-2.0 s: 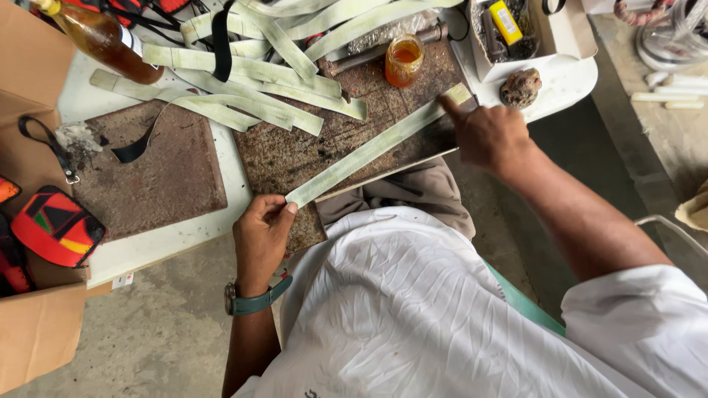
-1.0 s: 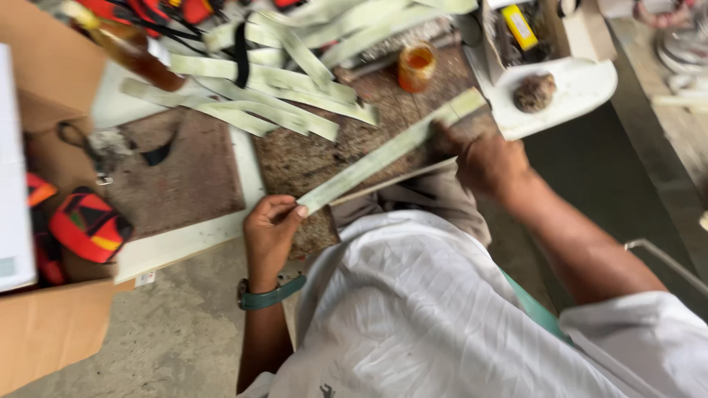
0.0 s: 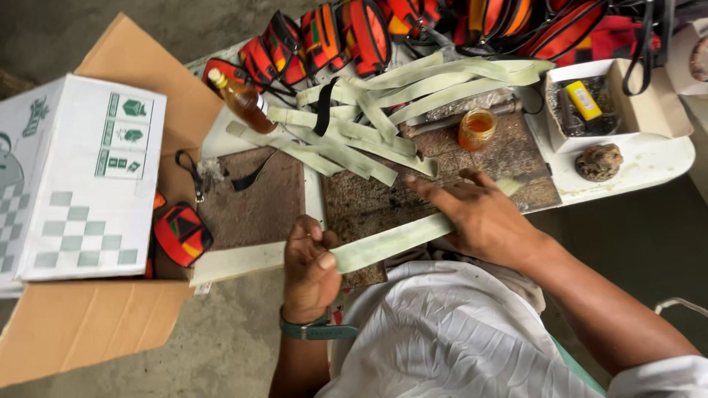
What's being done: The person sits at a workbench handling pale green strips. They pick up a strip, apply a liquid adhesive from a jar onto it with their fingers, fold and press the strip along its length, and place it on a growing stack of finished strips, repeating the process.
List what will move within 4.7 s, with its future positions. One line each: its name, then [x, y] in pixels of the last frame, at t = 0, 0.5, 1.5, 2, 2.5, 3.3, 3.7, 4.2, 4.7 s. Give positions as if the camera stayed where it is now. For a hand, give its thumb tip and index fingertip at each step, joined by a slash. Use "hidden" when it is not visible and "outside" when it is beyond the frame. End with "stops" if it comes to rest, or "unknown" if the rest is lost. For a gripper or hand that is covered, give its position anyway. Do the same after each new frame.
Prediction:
pale green strip: [426, 230] [399, 234] [456, 79] stops
small glass jar of amber glue: [477, 130] [477, 130] [477, 130] [477, 130] [477, 130] [477, 130] [477, 130] [479, 127] [498, 142]
left hand: [329, 256]/[316, 233] [288, 257]/[272, 236] [357, 79]/[334, 56] [348, 197]/[349, 187] [295, 160]/[281, 133] [294, 129]/[287, 104] [297, 128]/[305, 132] [486, 151]/[456, 98] [513, 164]/[492, 129]
right hand: [437, 247]/[413, 176] [464, 249]/[434, 183] [582, 114]/[591, 39] [550, 180]/[554, 149] [501, 196]/[494, 159] [504, 187]/[495, 141] [545, 165]/[552, 119] [616, 141]/[649, 79] [600, 135]/[676, 65]

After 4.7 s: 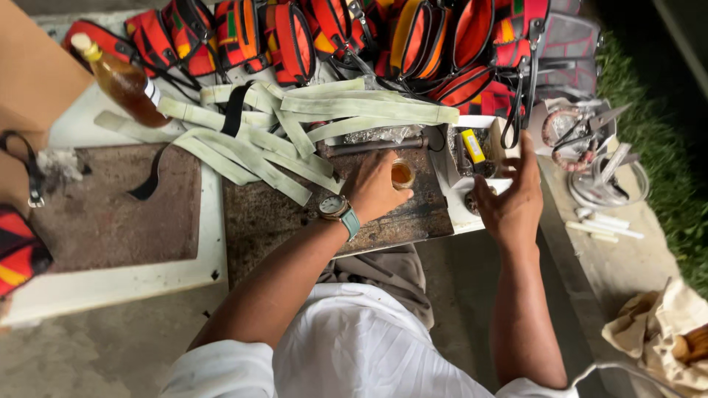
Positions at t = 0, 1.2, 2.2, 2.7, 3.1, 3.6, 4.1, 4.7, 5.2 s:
small glass jar of amber glue: [400, 175] [414, 225] [413, 210] [420, 214] [459, 243] [458, 229] [603, 263] [602, 264] hidden
lumpy brown jar stopper: [473, 202] [431, 201] [420, 181] [415, 198] [449, 236] [452, 220] [594, 260] [619, 266] hidden
left hand: [411, 196]/[396, 162] [413, 257]/[419, 232] [414, 229]/[414, 196] [407, 231]/[402, 188] [428, 278]/[434, 240] [443, 257]/[440, 207] [538, 272]/[547, 225] [550, 284]/[554, 249] outside
right hand: [477, 181]/[529, 135] [441, 226]/[444, 158] [418, 204]/[436, 177] [392, 231]/[432, 173] [415, 247]/[431, 195] [416, 243]/[460, 191] [566, 250]/[655, 243] [571, 264]/[647, 273] unknown

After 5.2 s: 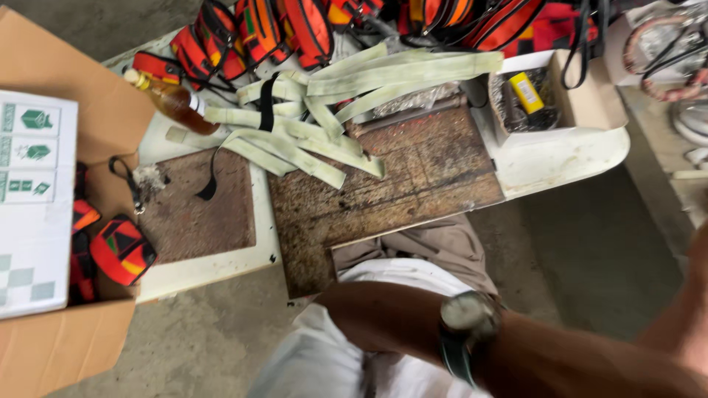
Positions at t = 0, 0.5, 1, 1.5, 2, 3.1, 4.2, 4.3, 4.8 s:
pale green strip: [404, 75] [404, 75] [404, 75] [400, 66] [424, 61] [473, 31] [383, 189] stops
pale green strip: [212, 140] [212, 140] [212, 140] [212, 140] [212, 140] [212, 140] [212, 140] [212, 140] [248, 141]

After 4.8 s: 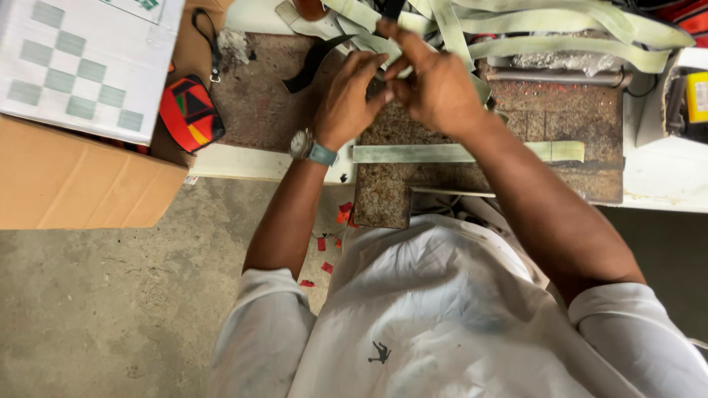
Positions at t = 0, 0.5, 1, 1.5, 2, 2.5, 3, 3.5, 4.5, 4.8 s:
pale green strip: [365, 41] [428, 57] [557, 96] [468, 168] [467, 150] [462, 149] [473, 148] stops
pale green strip: [385, 43] [385, 43] [385, 43] [385, 43] [385, 43] [385, 43] [390, 55] [432, 60] [519, 47] [496, 133]
left hand: [389, 96]/[385, 59] [336, 118]/[335, 59] [439, 138]/[446, 119] [360, 168]/[358, 161] [349, 144]/[352, 140] [353, 132]/[341, 116] [363, 113]/[356, 90] [393, 73]/[414, 65] [388, 73]/[383, 51] [362, 146]/[369, 139]
right hand: [395, 84]/[383, 24] [531, 50]/[536, 32] outside [584, 176]/[610, 148] [588, 154]/[599, 127] [496, 127]/[517, 84] [421, 90]/[419, 34] [448, 75]/[469, 10] [652, 54]/[670, 23] [594, 119]/[618, 71]

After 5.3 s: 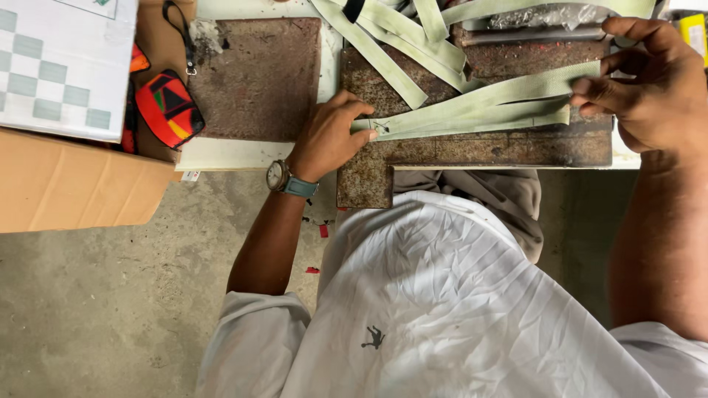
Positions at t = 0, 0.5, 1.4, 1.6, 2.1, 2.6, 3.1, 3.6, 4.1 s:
pale green strip: [481, 99] [526, 106] [497, 172] [498, 183] [498, 180] [484, 182] [485, 175] [486, 175] [491, 172]
left hand: [371, 133]/[367, 110] [352, 158]/[357, 145] [469, 155]/[462, 102] [492, 164]/[494, 118] [310, 185]/[296, 173] [428, 120]/[425, 111] [438, 141]/[437, 133] [438, 157]/[438, 141] [389, 138]/[395, 149]
right hand: [581, 79]/[612, 31] [632, 87]/[661, 38] [491, 160]/[521, 77] [494, 171]/[529, 78] [496, 181]/[524, 87] [478, 181]/[510, 89] [474, 173]/[512, 84] [481, 170]/[518, 81] [486, 169]/[523, 81]

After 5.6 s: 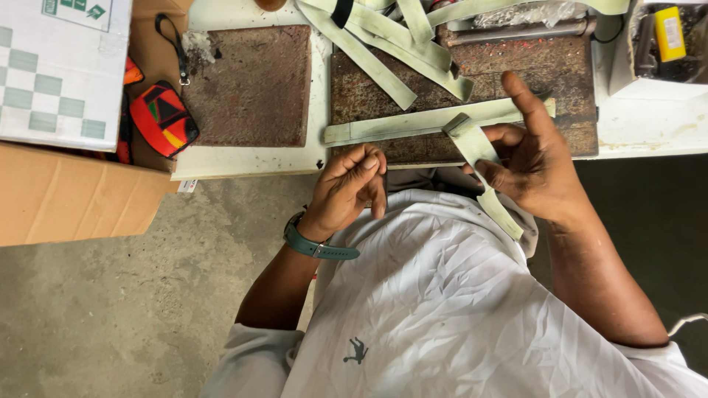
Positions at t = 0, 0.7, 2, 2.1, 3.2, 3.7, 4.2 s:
pale green strip: [485, 171] [428, 199] [435, 121] [435, 122] [461, 119] [459, 122] [454, 122]
left hand: [365, 159]/[377, 171] [389, 187]/[389, 180] [333, 126]/[336, 122] [333, 126]/[337, 123] [454, 135]/[456, 124] [448, 135]/[448, 129] [392, 89]/[399, 85]
right hand: [482, 170]/[511, 78] [460, 218]/[447, 129] [539, 113]/[553, 49] [540, 110]/[552, 49] [548, 120]/[565, 60] [535, 124]/[545, 94] [538, 102]/[568, 65]

